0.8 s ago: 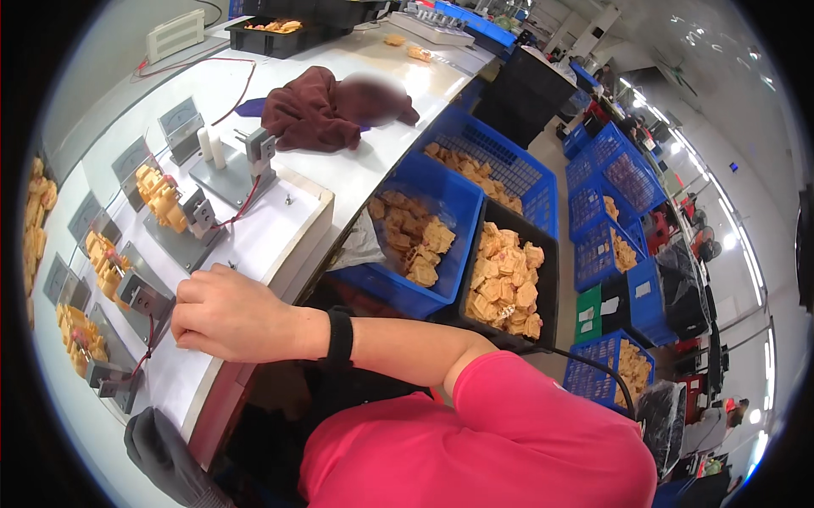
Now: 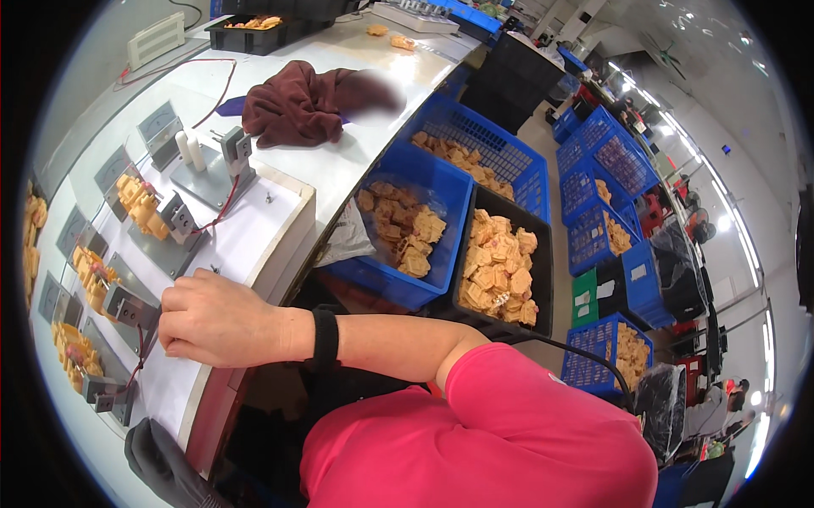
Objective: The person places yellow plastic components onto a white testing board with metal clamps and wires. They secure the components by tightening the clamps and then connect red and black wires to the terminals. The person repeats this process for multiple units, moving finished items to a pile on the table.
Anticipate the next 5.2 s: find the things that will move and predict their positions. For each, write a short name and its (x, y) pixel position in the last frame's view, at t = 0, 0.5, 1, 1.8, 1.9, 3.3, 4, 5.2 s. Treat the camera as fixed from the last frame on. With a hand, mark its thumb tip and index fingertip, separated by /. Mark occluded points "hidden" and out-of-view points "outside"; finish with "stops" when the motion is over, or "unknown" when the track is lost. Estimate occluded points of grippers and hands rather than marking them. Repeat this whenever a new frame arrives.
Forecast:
left hand: (151, 431)/(141, 422) (151, 431)/(141, 422) (158, 435)/(147, 427) (171, 419)/(159, 417) (171, 418)/(159, 416) (169, 419)/(158, 420) (169, 419)/(159, 419) (153, 454)/(116, 429)
right hand: (176, 352)/(183, 347) (176, 354)/(183, 347) (177, 349)/(180, 341) (196, 331)/(191, 328) (197, 331)/(192, 328) (196, 331)/(191, 329) (195, 331)/(191, 326) (157, 406)/(114, 362)

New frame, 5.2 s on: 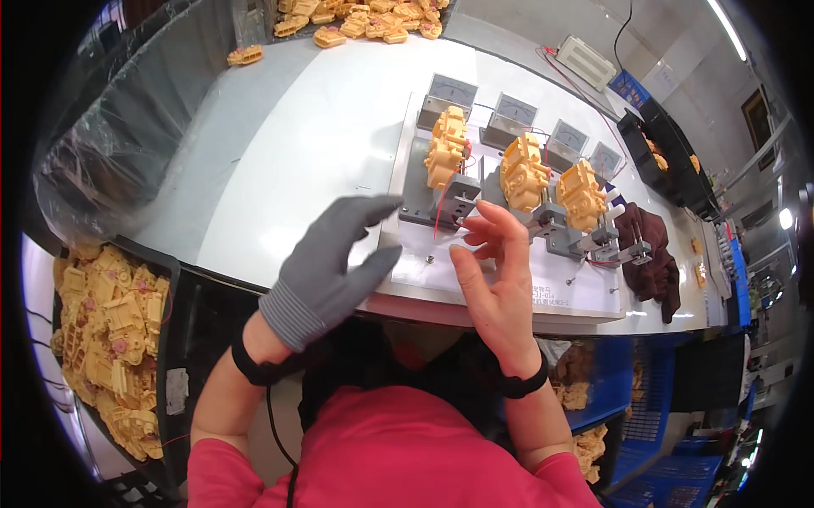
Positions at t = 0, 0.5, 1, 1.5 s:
yellow plastic gearbox component: (445, 147) (445, 147) (436, 127) (521, 331)
left hand: (393, 254)/(393, 201) (454, 110)/(433, 97) (429, 123)/(435, 91) (523, 373)/(531, 285)
right hand: (450, 257)/(481, 206) (440, 241)/(464, 192) (411, 241)/(432, 200) (533, 344)/(524, 294)

